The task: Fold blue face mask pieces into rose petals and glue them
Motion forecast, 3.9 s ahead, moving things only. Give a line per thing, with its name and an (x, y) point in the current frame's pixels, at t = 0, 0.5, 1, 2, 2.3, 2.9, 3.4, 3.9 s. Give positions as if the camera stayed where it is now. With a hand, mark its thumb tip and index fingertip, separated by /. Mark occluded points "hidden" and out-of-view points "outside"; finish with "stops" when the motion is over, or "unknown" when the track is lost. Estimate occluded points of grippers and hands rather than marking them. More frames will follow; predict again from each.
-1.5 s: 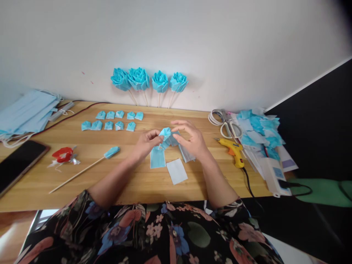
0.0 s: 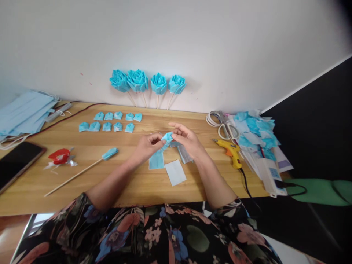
folded blue petal: (168, 138) (170, 135) (167, 137) (165, 133) (168, 134) (150, 122) (142, 127) (142, 127)
left hand: (168, 141)/(164, 145) (164, 136)/(166, 135) (167, 138)/(161, 141) (164, 135)/(160, 138) (166, 138)/(164, 138) (128, 138)/(130, 135) (124, 146)/(130, 144) (126, 148)/(129, 139)
right hand: (172, 135)/(168, 124) (174, 132)/(172, 121) (174, 132)/(172, 121) (176, 128)/(172, 120) (174, 131)/(172, 122) (155, 119)/(152, 111) (151, 147)/(149, 124) (175, 154)/(175, 159)

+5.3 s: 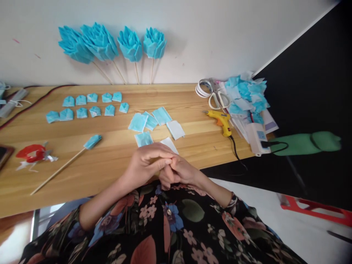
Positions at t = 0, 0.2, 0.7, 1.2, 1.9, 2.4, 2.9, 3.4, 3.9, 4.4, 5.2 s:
blue mask square with white edge: (138, 122) (138, 122) (138, 122) (138, 122) (138, 122) (138, 122) (141, 126) (143, 131) (144, 127) (142, 123) (145, 117)
blue mask square: (151, 122) (151, 122) (151, 122) (151, 122) (151, 122) (151, 122) (156, 125) (161, 124) (156, 123) stops
blue mask square: (162, 116) (162, 116) (162, 116) (162, 116) (162, 116) (162, 116) (165, 118) (170, 116) stops
white mask square: (169, 144) (169, 144) (169, 144) (169, 144) (169, 144) (169, 144) (169, 144) (169, 144) (162, 158) (165, 152) (169, 149)
white mask square: (175, 130) (175, 130) (175, 130) (175, 130) (173, 130) (171, 152) (171, 152) (171, 152) (171, 140) (184, 137) (179, 140)
left hand: (173, 161)/(176, 162) (124, 163)/(129, 164) (139, 170)/(140, 169) (148, 180)/(146, 185) (88, 184)/(88, 197) (134, 151)/(140, 142) unknown
right hand: (171, 158)/(171, 181) (176, 148)/(174, 163) (144, 165)/(154, 167) (144, 177)/(159, 178) (174, 135)/(169, 125) (179, 138)/(173, 127) (173, 123)/(163, 124) (175, 125)/(167, 127) (165, 157)/(162, 155) (153, 146)/(153, 144) (149, 114)/(142, 105)

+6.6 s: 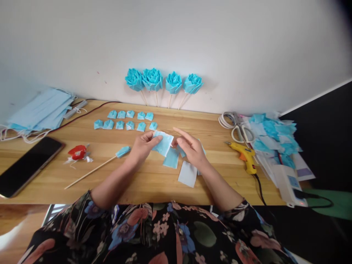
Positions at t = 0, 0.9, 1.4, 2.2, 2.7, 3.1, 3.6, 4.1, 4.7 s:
blue mask square with white edge: (162, 143) (171, 136) (168, 133) (168, 134) (176, 131) (177, 130) (173, 136) stops
left hand: (164, 136)/(162, 140) (168, 143)/(168, 143) (170, 145)/(170, 141) (167, 141)/(167, 142) (132, 123)/(135, 125) (53, 140)/(58, 151) (127, 152)/(123, 129) (174, 134)/(170, 136) (168, 132)/(163, 143)
right hand: (177, 139)/(172, 129) (176, 137)/(174, 144) (175, 138)/(172, 144) (172, 141)/(168, 144) (183, 132)/(180, 136) (185, 131)/(183, 135) (184, 136)/(181, 142) (196, 129)/(179, 136) (179, 136)/(177, 144)

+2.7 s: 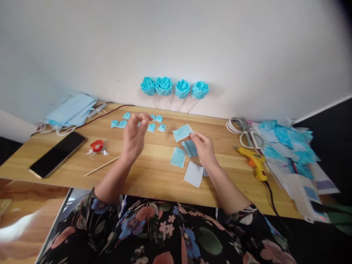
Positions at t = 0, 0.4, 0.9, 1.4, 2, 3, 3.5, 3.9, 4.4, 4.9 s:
blue mask square with white edge: (183, 133) (183, 132) (179, 136) (177, 135) (177, 136) (176, 142) (178, 136) (178, 134) stops
left hand: (145, 121)/(147, 123) (80, 133)/(82, 143) (139, 146)/(136, 127) (180, 133)/(177, 136) (175, 132)/(170, 142) (176, 133)/(174, 138) (168, 126)/(172, 128) (173, 136)/(169, 126) (168, 130)/(166, 124) (181, 140)/(181, 145)
right hand: (189, 133)/(186, 137) (191, 132)/(189, 136) (190, 136)/(187, 142) (201, 130)/(185, 136) (185, 136)/(183, 144) (188, 135)/(183, 143) (183, 139)/(183, 145) (183, 137)/(182, 141) stops

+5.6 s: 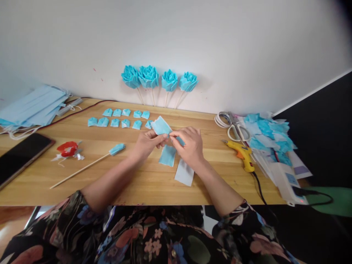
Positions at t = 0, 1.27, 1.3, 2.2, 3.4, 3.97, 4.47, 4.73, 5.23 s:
blue mask square with white edge: (161, 127) (162, 128) (162, 128) (164, 131) (168, 150) (169, 149) (170, 147) (170, 147) (175, 142)
left hand: (169, 135)/(167, 139) (167, 136)/(167, 140) (167, 136)/(167, 140) (166, 137)/(167, 139) (162, 125)/(163, 123) (153, 123)/(151, 126) (45, 144)/(50, 142) (52, 143)/(54, 146) (66, 145)/(61, 150)
right hand: (171, 135)/(170, 138) (175, 134)/(174, 138) (175, 134)/(174, 138) (189, 122)/(184, 125) (169, 144)/(165, 126) (170, 143)/(167, 125) (170, 141)/(168, 126) (169, 140)/(168, 127) (176, 134)/(173, 122)

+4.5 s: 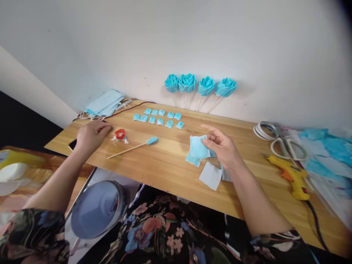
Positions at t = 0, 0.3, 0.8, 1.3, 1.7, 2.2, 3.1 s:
blue mask square with white edge: (200, 147) (199, 146) (205, 142) (213, 137) (212, 137) (212, 137) (232, 134)
red plastic wrapper: (120, 134) (120, 134) (121, 134) (121, 126) (116, 130) (118, 131) (120, 133)
left hand: (111, 127)/(112, 127) (114, 128)/(113, 130) (120, 131)/(116, 134) (121, 132)/(116, 130) (115, 127)/(111, 128) unknown
right hand: (201, 140)/(200, 127) (200, 139)/(200, 128) (208, 135)/(206, 124) (217, 129)/(216, 121) (216, 130)/(215, 122) (216, 129)/(216, 122) (237, 127)/(238, 120)

